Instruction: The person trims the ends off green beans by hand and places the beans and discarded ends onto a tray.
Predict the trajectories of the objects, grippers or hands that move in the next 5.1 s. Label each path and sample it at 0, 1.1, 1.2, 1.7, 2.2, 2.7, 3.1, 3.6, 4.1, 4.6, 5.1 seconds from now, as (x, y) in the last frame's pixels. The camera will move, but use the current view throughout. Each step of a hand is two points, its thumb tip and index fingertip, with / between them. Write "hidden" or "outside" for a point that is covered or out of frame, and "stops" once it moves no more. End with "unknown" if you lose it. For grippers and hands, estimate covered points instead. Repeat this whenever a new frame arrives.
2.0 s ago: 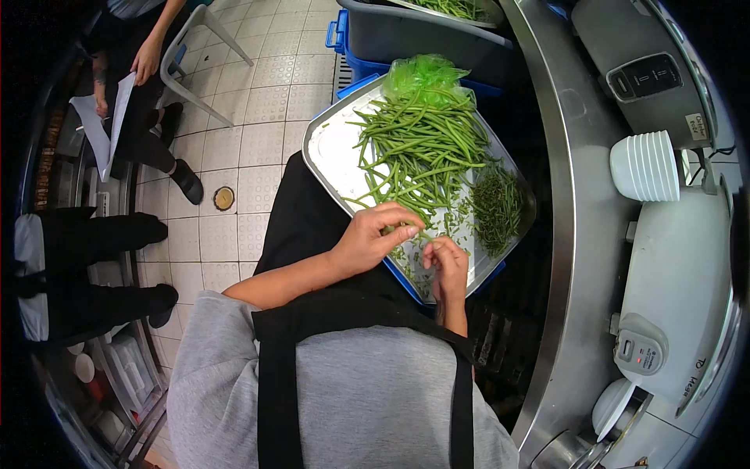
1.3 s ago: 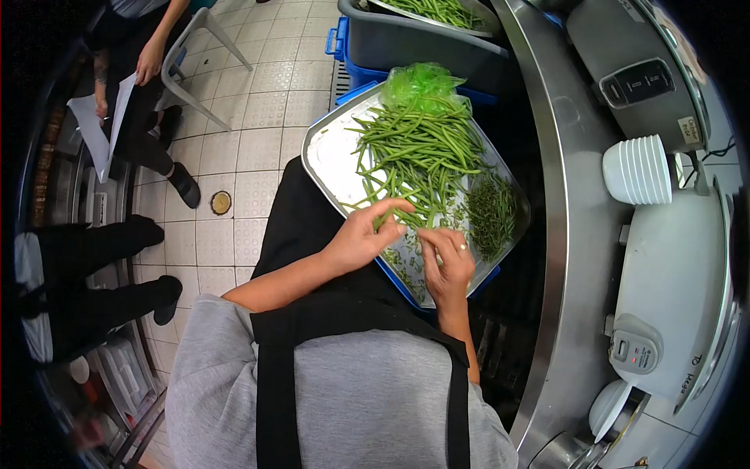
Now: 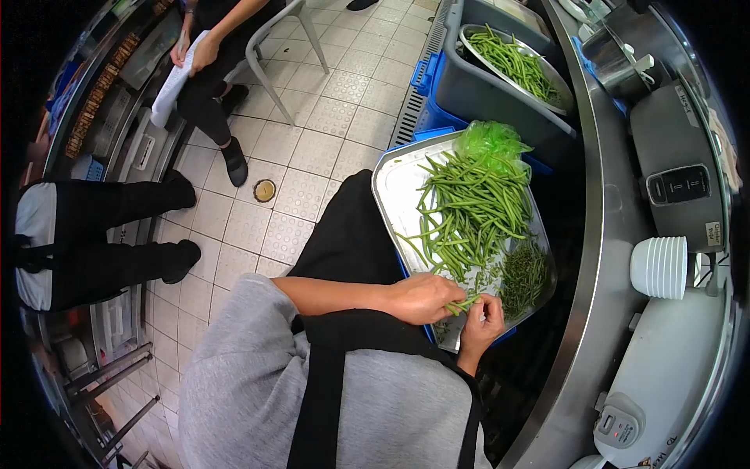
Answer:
bunch of green beans: (457, 306) (437, 260) (440, 268) (405, 225) (437, 282) (427, 248) (423, 245) (411, 230) (444, 274) (441, 284) (440, 288)
left hand: (451, 314)/(452, 303) (454, 267)/(448, 266) (456, 273)/(451, 271) (420, 216)/(424, 222) (435, 289)/(444, 280) (446, 256)/(445, 268) (443, 247)/(446, 256) (429, 232)/(424, 240) (458, 286)/(470, 272) (448, 295)/(443, 287) (446, 296)/(439, 289)
right hand: (478, 300)/(477, 301) (455, 298)/(448, 300) (462, 290)/(454, 294) (439, 254)/(448, 258) (452, 293)/(459, 289) (472, 289)/(471, 283) (449, 288)/(440, 292) (454, 242)/(457, 233) (465, 289)/(468, 278) (471, 295)/(476, 285) (460, 298)/(465, 287)

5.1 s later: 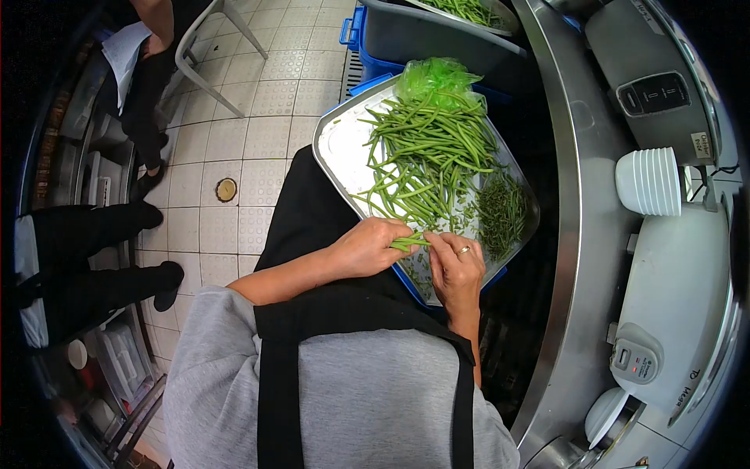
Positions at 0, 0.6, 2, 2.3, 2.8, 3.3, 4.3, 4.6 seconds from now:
bunch of green beans: (405, 243) (414, 259) (347, 182) (353, 185) (398, 222) (379, 196) (374, 200) (390, 213)
left hand: (413, 251)/(405, 244) (423, 270)/(416, 268) (366, 181)/(366, 190) (367, 186)/(374, 182) (412, 233)/(405, 243) (398, 200)/(404, 211) (380, 205)/(380, 192) (390, 220)/(389, 211)
right hand: (431, 249)/(432, 236) (483, 241)/(477, 240) (404, 185)/(408, 174) (398, 186)/(399, 182) (431, 220)/(431, 218) (406, 244)/(402, 240) (395, 201)/(394, 193) (419, 226)/(420, 219)

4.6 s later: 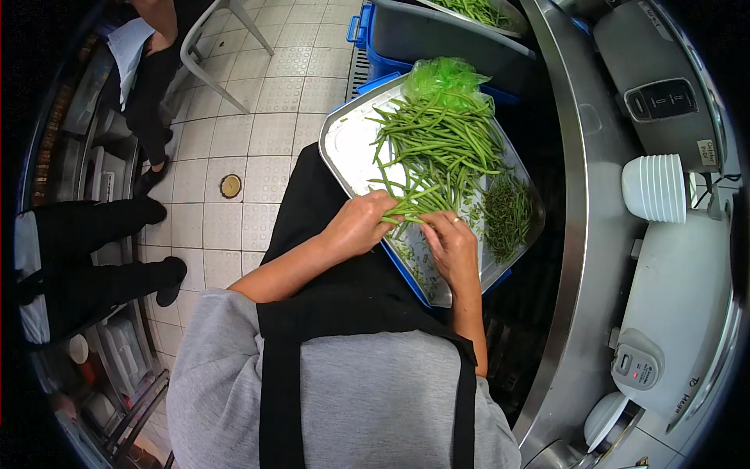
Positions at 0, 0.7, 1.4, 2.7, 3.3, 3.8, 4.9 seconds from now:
bunch of green beans: (396, 213) (415, 242) (401, 217) (399, 211) (418, 254) (411, 217) (406, 220)
left hand: (397, 221)/(395, 211) (414, 253)/(413, 244) (418, 224)/(414, 219) (416, 221)/(421, 219) (419, 261)/(417, 252) (429, 226)/(433, 227) (409, 229)/(414, 212)
right hand: (425, 227)/(427, 220) (433, 250)/(434, 248) (424, 251)/(415, 247) (441, 236)/(443, 227) (447, 251)/(447, 242) (424, 256)/(418, 246) (427, 234)/(432, 231)

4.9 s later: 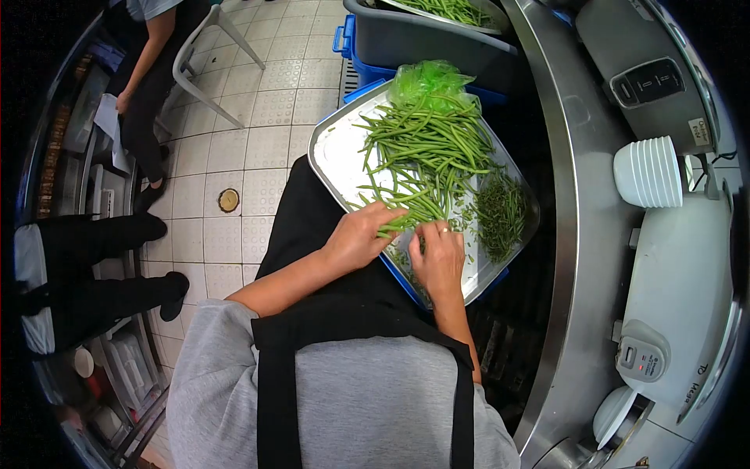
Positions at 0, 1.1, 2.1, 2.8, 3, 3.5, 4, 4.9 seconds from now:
bunch of green beans: (395, 224) (391, 246) (407, 252) (393, 241) (387, 233) (396, 261) (383, 220) (390, 208)
left hand: (398, 233)/(403, 215) (409, 254)/(412, 244) (408, 262)/(411, 251) (411, 249)/(414, 246) (407, 240)/(411, 239) (413, 268)/(416, 257) (398, 229)/(392, 221) (414, 221)/(410, 227)
right hand: (417, 237)/(422, 233) (424, 236)/(419, 232) (430, 253)/(433, 246) (426, 269)/(419, 271) (433, 266)/(425, 272) (449, 225)/(442, 229) (431, 215)/(435, 210) (474, 228)/(473, 218)

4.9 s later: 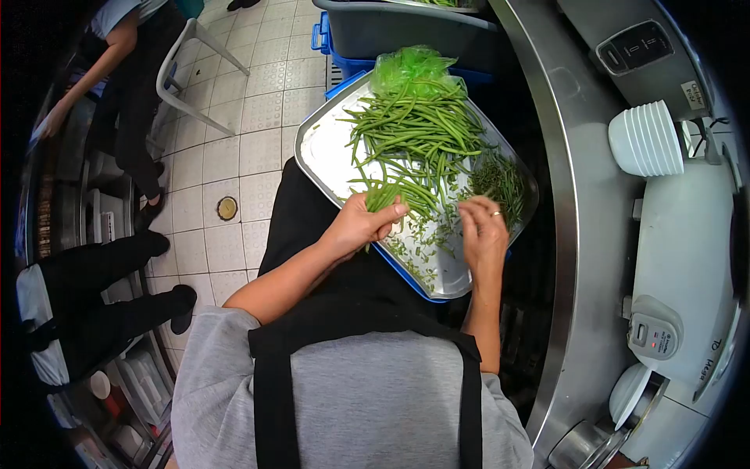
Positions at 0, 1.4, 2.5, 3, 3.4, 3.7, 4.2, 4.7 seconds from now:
bunch of green beans: (380, 199) (413, 236) (366, 205) (378, 207) (402, 228) (405, 239) (399, 224) (408, 266)
left hand: (404, 210)/(402, 216) (416, 245)/(415, 232) (390, 211)/(391, 207) (399, 217)/(396, 214) (408, 238)/(407, 224) (411, 251)/(406, 240) (415, 234)/(409, 236) (416, 270)/(419, 257)
right hand: (469, 212)/(467, 202) (438, 243)/(443, 236) (459, 208)/(451, 213) (443, 222)/(447, 220) (435, 244)/(441, 239) (439, 244)/(444, 237) (411, 260)/(406, 250) (428, 248)/(420, 248)

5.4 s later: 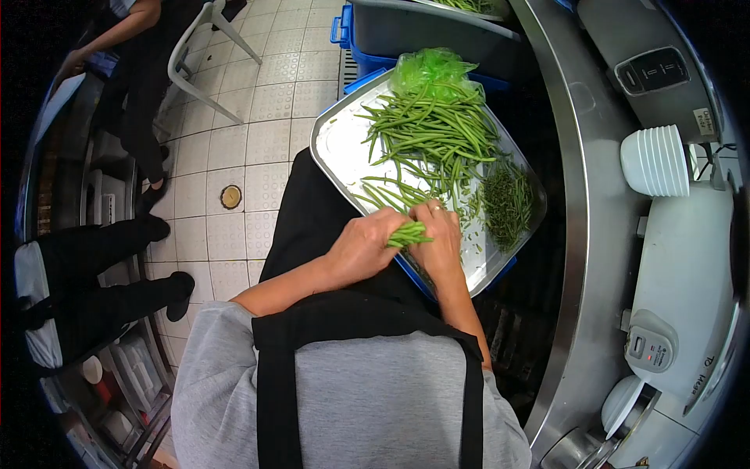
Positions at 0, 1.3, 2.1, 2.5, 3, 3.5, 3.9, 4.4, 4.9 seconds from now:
bunch of green beans: (407, 234) (381, 200) (366, 210) (387, 209) (412, 238) (377, 197) (388, 217) (385, 208) (411, 229)
left hand: (403, 243)/(411, 224) (404, 204)/(403, 207) (391, 217)/(394, 216) (405, 223)/(405, 215) (423, 247)/(423, 238) (402, 202)/(400, 207) (414, 224)/(413, 225) (404, 221)/(398, 214) (410, 243)/(412, 225)
right hand: (409, 225)/(416, 217) (425, 244)/(419, 243) (412, 176)/(416, 174) (426, 220)/(432, 211) (455, 229)/(458, 225) (419, 245)/(417, 243) (439, 211)/(431, 210) (439, 204)/(442, 202) (431, 237)/(437, 234)

